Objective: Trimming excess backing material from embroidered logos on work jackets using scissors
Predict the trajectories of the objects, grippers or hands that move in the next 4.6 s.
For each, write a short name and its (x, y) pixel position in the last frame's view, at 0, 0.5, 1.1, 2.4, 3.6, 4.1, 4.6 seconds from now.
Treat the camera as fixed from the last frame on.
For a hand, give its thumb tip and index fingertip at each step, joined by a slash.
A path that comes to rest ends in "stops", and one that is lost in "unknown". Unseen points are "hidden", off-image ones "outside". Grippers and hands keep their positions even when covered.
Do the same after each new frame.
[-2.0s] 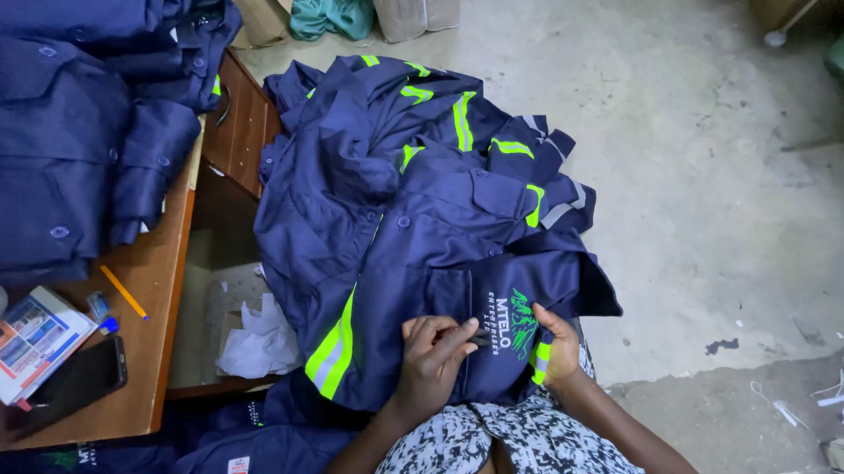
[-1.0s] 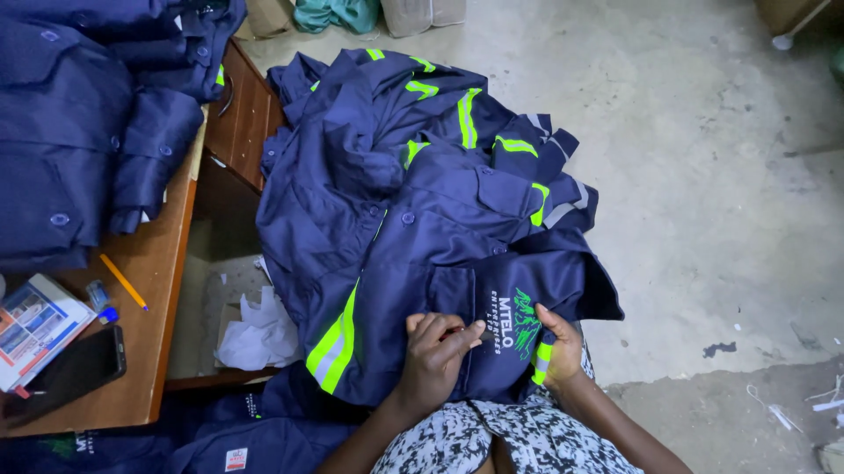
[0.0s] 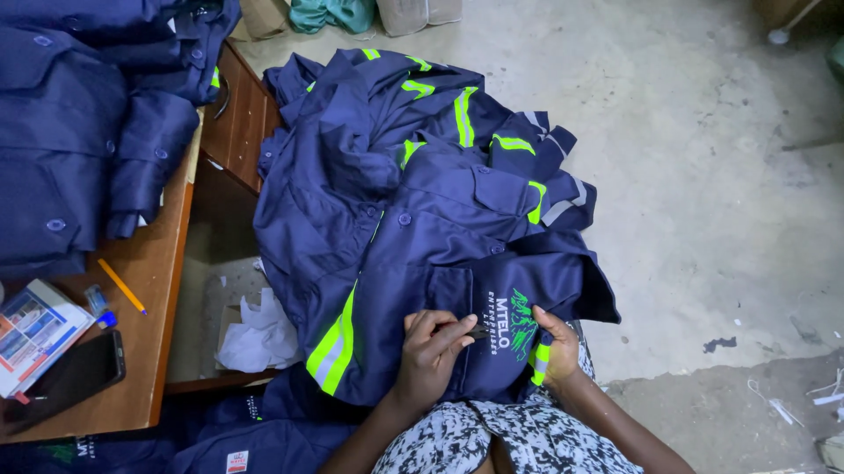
left hand: (473, 340)/(474, 318) (472, 353)/(475, 326) (473, 361)/(479, 333) (473, 352)/(478, 327) (474, 352)/(479, 327) (471, 352)/(476, 326) (469, 345)/(479, 325)
right hand: (537, 313)/(517, 312) (538, 311)/(521, 312) (541, 311)/(517, 311) (528, 327)/(514, 327) (534, 328)/(521, 323) (534, 326)/(520, 321) (531, 335)/(521, 323)

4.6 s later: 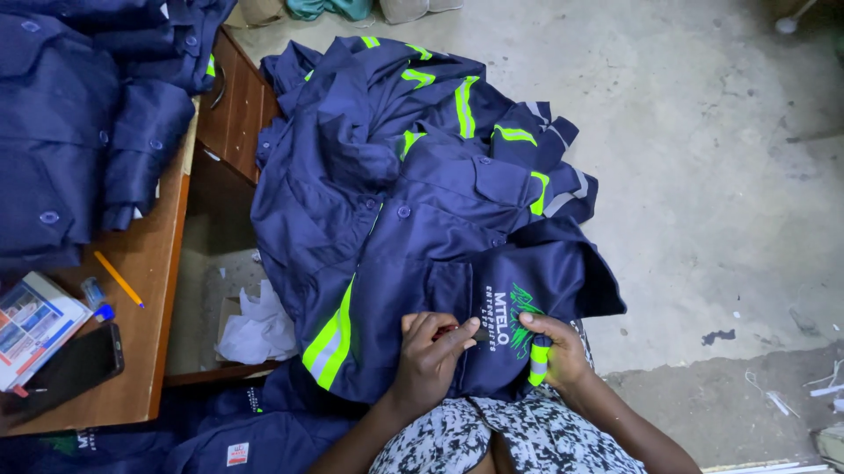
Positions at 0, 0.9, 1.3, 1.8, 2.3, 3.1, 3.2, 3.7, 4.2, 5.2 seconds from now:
small red-handled thread snips: (458, 329) (456, 329) (459, 344) (461, 340) (461, 340) (458, 336) (458, 335) (464, 336) (465, 341) (471, 355)
left hand: (469, 342)/(479, 322) (470, 338)/(475, 324) (470, 361)/(477, 334) (472, 358)/(480, 331) (469, 351)/(479, 335) (471, 346)/(478, 328) (470, 349)/(477, 327) (477, 349)/(486, 325) (477, 353)/(483, 324) (487, 362)/(483, 335)
right hand: (532, 331)/(522, 319) (531, 339)/(524, 319) (533, 321)/(520, 316) (530, 319)/(516, 315) (526, 317)/(510, 316) (533, 319)/(521, 316) (531, 320)/(518, 318) (524, 324)/(511, 318) (526, 321)/(509, 316) (519, 324)/(504, 321)

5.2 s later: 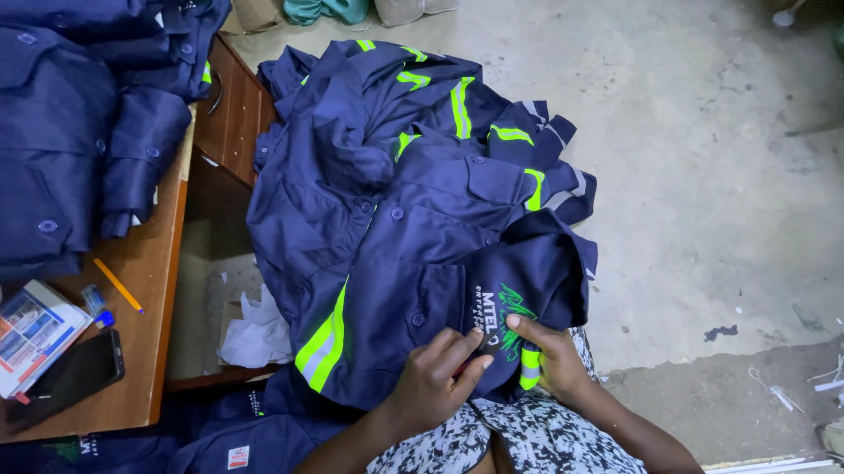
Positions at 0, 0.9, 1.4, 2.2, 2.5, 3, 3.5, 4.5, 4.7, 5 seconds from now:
small red-handled thread snips: (468, 355) (471, 357) (473, 359) (481, 349) (481, 346) (481, 357) (484, 353) (483, 347) (480, 349) (469, 319)
left hand: (485, 362)/(480, 335) (486, 365)/(478, 337) (490, 363)/(482, 338) (491, 353)/(483, 335) (489, 351)/(485, 329) (493, 362)/(485, 340) (496, 361)/(491, 334) (492, 355)/(486, 333) (492, 356)/(484, 330) (479, 338)/(491, 313)
right hand: (517, 323)/(501, 320) (535, 312)/(508, 309) (531, 313)/(509, 305) (526, 317)/(507, 311) (528, 325)/(513, 309) (532, 316)/(512, 307) (531, 314)/(512, 305) (532, 314)/(514, 303) (529, 316)/(510, 310) (530, 318)/(508, 314)

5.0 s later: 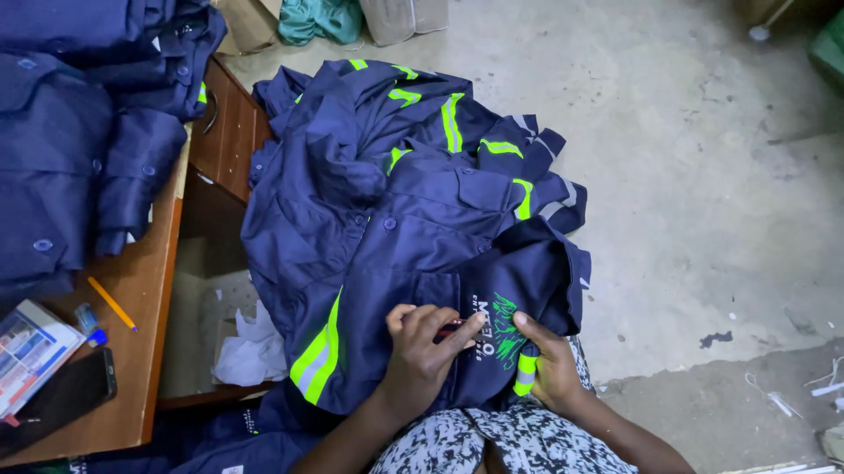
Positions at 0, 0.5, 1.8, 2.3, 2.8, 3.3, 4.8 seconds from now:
navy work jacket with neon stripes: (407, 288) (408, 289) (407, 290) (407, 292) (410, 293) (436, 268) (431, 271)
small red-handled thread snips: (462, 323) (462, 320) (459, 323) (444, 322) (427, 299) hidden (241, 200)
left hand: (472, 342)/(483, 317) (476, 340)/(485, 313) (464, 333)/(481, 314) (446, 320)/(455, 299) (439, 295)/(439, 307) (332, 187)/(334, 162) (249, 221)/(221, 211)
right hand: (522, 322)/(500, 319) (524, 320)/(501, 315) (515, 328)/(499, 323) (538, 315)/(502, 307) (521, 311)/(519, 286) (558, 281)/(606, 262) (399, 234)/(406, 236)

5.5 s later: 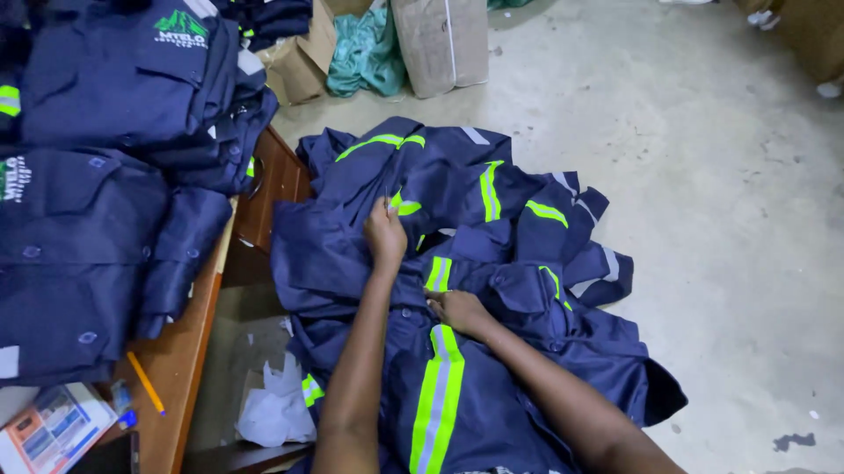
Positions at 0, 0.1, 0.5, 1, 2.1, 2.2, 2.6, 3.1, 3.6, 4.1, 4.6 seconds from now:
navy work jacket with neon stripes: (464, 342) (463, 344) (459, 343) (451, 336) (461, 341) (482, 341) (457, 314) (439, 379) (439, 397) (447, 381) (443, 385)
small red-handled thread snips: hidden hidden hidden hidden (345, 267) (338, 290) (104, 390) (96, 459) stops
left hand: (390, 212)/(392, 203) (383, 191)/(382, 182) (445, 187)/(445, 190) (361, 235)/(359, 227) (374, 260)/(351, 250) (367, 286)/(358, 282) (158, 360)/(139, 356) (268, 390)/(291, 398) (493, 456)/(477, 416) (512, 468)/outside outside/(499, 456)
right hand: (430, 303)/(429, 302) (426, 303)/(423, 299) (428, 309)/(436, 309) (428, 311)/(426, 309) (485, 293)/(485, 279) (531, 304)/(529, 293) (603, 287)/(614, 276) (581, 366)/(570, 361) (480, 425)/(473, 429) (587, 367)/(582, 369) (548, 450)/(541, 409)

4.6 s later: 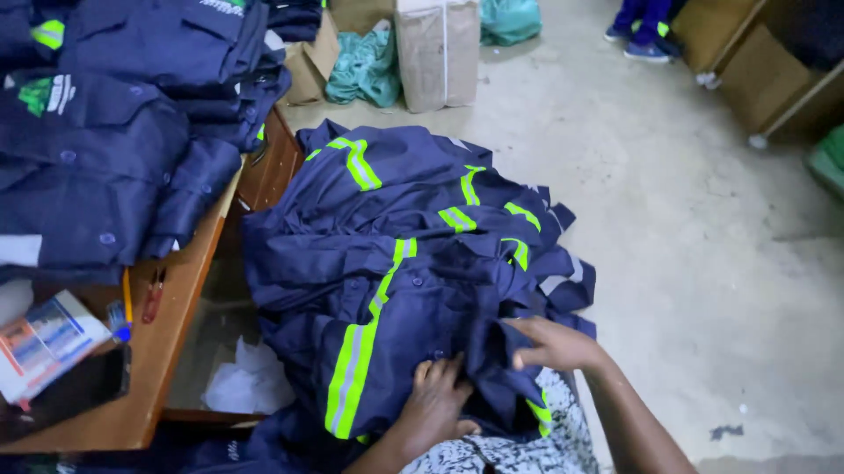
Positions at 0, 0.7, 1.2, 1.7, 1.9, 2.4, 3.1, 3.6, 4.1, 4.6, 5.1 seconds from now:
navy work jacket with neon stripes: (422, 323) (425, 298) (415, 301) (409, 304) (412, 311) (417, 313) (407, 309) (408, 300) (397, 303) (404, 305) (408, 302)
white embroidery backing sheet: hidden hidden hidden hidden hidden hidden hidden (425, 318) (455, 273) (463, 301) (463, 294)
left hand: (474, 430)/(467, 391) (434, 300)/(424, 261) (464, 364)/(431, 303) (444, 368)/(452, 362) (443, 365)/(449, 361) (401, 339)/(404, 335) (394, 339)/(389, 312) (326, 267)/(325, 261) (456, 365)/(448, 364) (414, 299)/(423, 291) (453, 296)/(430, 243)
right hand: (508, 366)/(505, 346) (567, 362)/(559, 356) (438, 362)/(412, 323) (443, 323)/(431, 314) (441, 318)/(429, 309) (476, 333)/(462, 322) (453, 310)/(436, 291) (471, 336)/(475, 342) (491, 227)/(494, 237) (481, 283)/(491, 264) (484, 276)/(481, 255)

